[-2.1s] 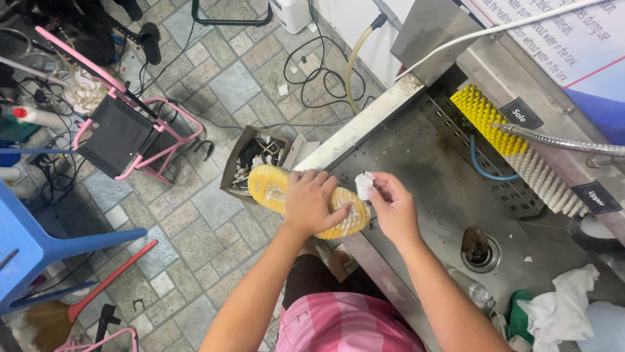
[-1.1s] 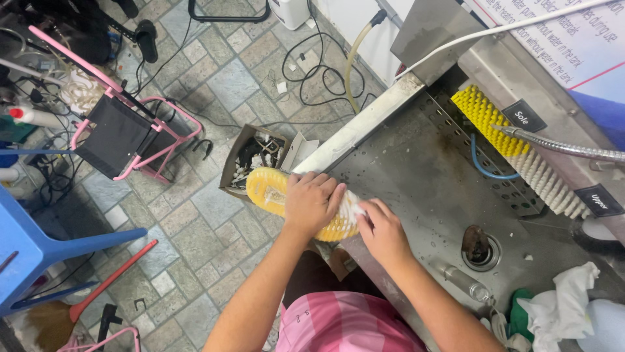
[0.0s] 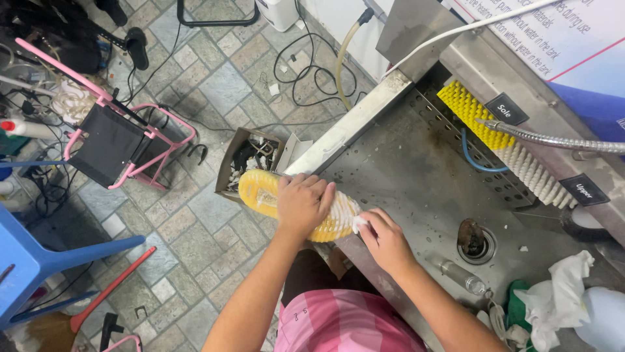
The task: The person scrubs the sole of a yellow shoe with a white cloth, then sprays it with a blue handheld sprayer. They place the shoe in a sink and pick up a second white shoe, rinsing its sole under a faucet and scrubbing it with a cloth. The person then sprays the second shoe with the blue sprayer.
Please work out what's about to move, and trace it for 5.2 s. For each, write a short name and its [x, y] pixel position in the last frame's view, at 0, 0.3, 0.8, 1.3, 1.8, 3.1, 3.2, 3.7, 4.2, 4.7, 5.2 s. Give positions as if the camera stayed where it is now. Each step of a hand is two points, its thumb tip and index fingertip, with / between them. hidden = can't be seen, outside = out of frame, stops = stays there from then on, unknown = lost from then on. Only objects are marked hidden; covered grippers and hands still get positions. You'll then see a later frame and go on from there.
small white scrubbing cloth: [358, 224] [349, 198] [347, 190] [359, 214] [359, 203] [348, 213] [345, 221] [335, 236] [351, 230] [364, 222] [359, 204]
left hand: [333, 184]/[323, 195] [334, 185]/[325, 195] [335, 187]/[323, 197] [334, 184]/[325, 193] [333, 182]/[323, 192] [332, 173]/[322, 185] [332, 173]/[322, 184] [332, 174]/[323, 183] [334, 172]/[324, 182] [343, 189]/[332, 179] [312, 229]/[327, 168]
right hand: [360, 223]/[362, 214] [353, 203]/[353, 194] [347, 191]/[345, 187] [359, 219]/[362, 211] [359, 206]/[362, 202] [350, 216]/[353, 214] [348, 225]/[350, 220] [335, 237]/[338, 232] [353, 232]/[354, 224] [360, 229]/[367, 216] [360, 212]/[365, 208]

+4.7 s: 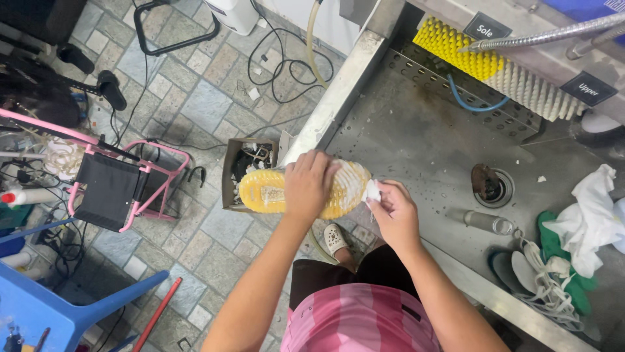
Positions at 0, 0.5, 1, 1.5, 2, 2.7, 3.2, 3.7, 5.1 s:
small white scrubbing cloth: [372, 192] [363, 176] [354, 168] [345, 179] [349, 184] [337, 179] [334, 192] [332, 196] [323, 199]
left hand: [342, 165]/[329, 158] [323, 212]/[321, 148] [325, 202]/[320, 143] [326, 202]/[323, 143] [324, 204]/[327, 145] [320, 209]/[333, 153] [320, 208]/[334, 153] [320, 208]/[333, 154] [319, 210]/[327, 148]
right hand: [370, 200]/[374, 185] [366, 183]/[369, 178] [356, 172]/[357, 163] [349, 182]/[350, 174] [354, 186]/[354, 178] [342, 178]/[341, 172] [342, 188]/[338, 182] [339, 192]/[336, 186] [326, 198]/[325, 193]

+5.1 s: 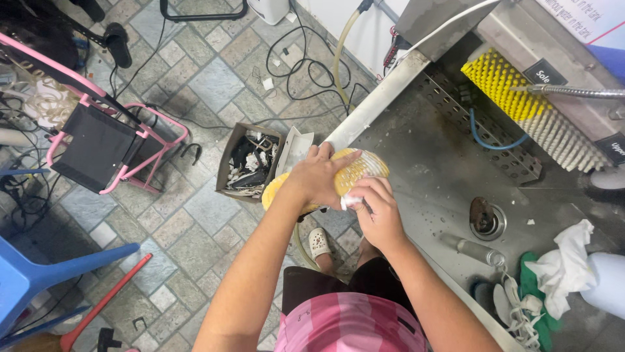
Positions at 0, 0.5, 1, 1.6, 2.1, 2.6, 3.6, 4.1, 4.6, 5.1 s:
sneaker with yellow sole: [325, 182] [330, 182] [331, 187] [328, 206] [326, 206] [324, 207] [321, 207] [326, 208] [328, 207] [340, 191]
small white scrubbing cloth: [350, 201] [355, 202] [400, 188] [385, 196] [377, 182] [371, 179] [366, 178] [382, 186] [381, 183] [401, 161]
left hand: [339, 212]/[359, 153] [346, 208]/[360, 149] [338, 216]/[344, 146] [335, 228]/[321, 177] [329, 222]/[334, 178] [326, 221]/[333, 178] [324, 219]/[334, 178] [324, 222]/[334, 180] [328, 219]/[336, 182] [365, 222]/[350, 164]
right hand: [352, 201]/[353, 196] [360, 205]/[363, 199] [405, 187]/[400, 187] [389, 205]/[391, 193] [378, 184]/[379, 178] [375, 181]/[374, 175] [370, 182]/[368, 176] [387, 187]/[387, 184] [383, 185]/[383, 181] [405, 167]/[403, 158]

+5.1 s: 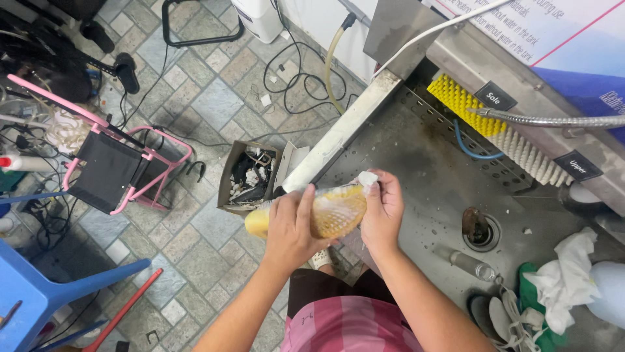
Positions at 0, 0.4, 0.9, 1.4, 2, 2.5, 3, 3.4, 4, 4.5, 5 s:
sneaker with yellow sole: [308, 212] [310, 207] [314, 206] [318, 201] [322, 201] [316, 196] [317, 193] [321, 194] [324, 197] [357, 193] [386, 166]
small white scrubbing cloth: [367, 180] [375, 173] [374, 171] [382, 166] [347, 183] [341, 181] [304, 211] [296, 212] [307, 223] [404, 184] [399, 192]
left hand: [334, 241]/[309, 188] [342, 218]/[341, 195] [349, 217]/[347, 194] [302, 231]/[276, 184] [305, 230]/[296, 206] [286, 204]/[297, 199] [282, 194]/[304, 204] [289, 190]/[308, 206] [300, 187]/[317, 199] [363, 205]/[364, 203] [403, 178]/[399, 180]
right hand: [371, 185]/[369, 177] [382, 173]/[381, 167] [381, 172]/[379, 168] [385, 168]/[386, 164] [345, 187]/[346, 181] [336, 188]/[338, 184] [297, 215]/[298, 210] [289, 219]/[286, 214] [304, 224]/[299, 223] [406, 192]/[408, 183] [430, 190]/[435, 184]

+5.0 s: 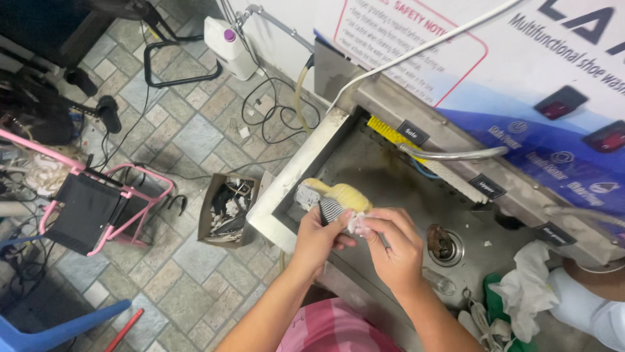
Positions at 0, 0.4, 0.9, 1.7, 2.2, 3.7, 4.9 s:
sneaker with yellow sole: [333, 201] [305, 219] [275, 208] [256, 198] [153, 258] [263, 203] [258, 205]
small white scrubbing cloth: [356, 223] [381, 208] [388, 204] stops
blue spray gun with white bottle: hidden outside outside [450, 36] [272, 132] [368, 253] [367, 258]
left hand: [347, 212]/[347, 213] [276, 210]/[292, 217] [237, 200]/[263, 206] [242, 233]/[231, 180] [149, 302]/[111, 277] [257, 235]/[238, 201] [235, 225]/[240, 191]
right hand: [365, 225]/[368, 219] [369, 229]/[376, 207] [508, 4]/outside [419, 37]/[426, 16] [232, 182]/[233, 154] [367, 294]/[370, 290] [364, 299]/[364, 289]

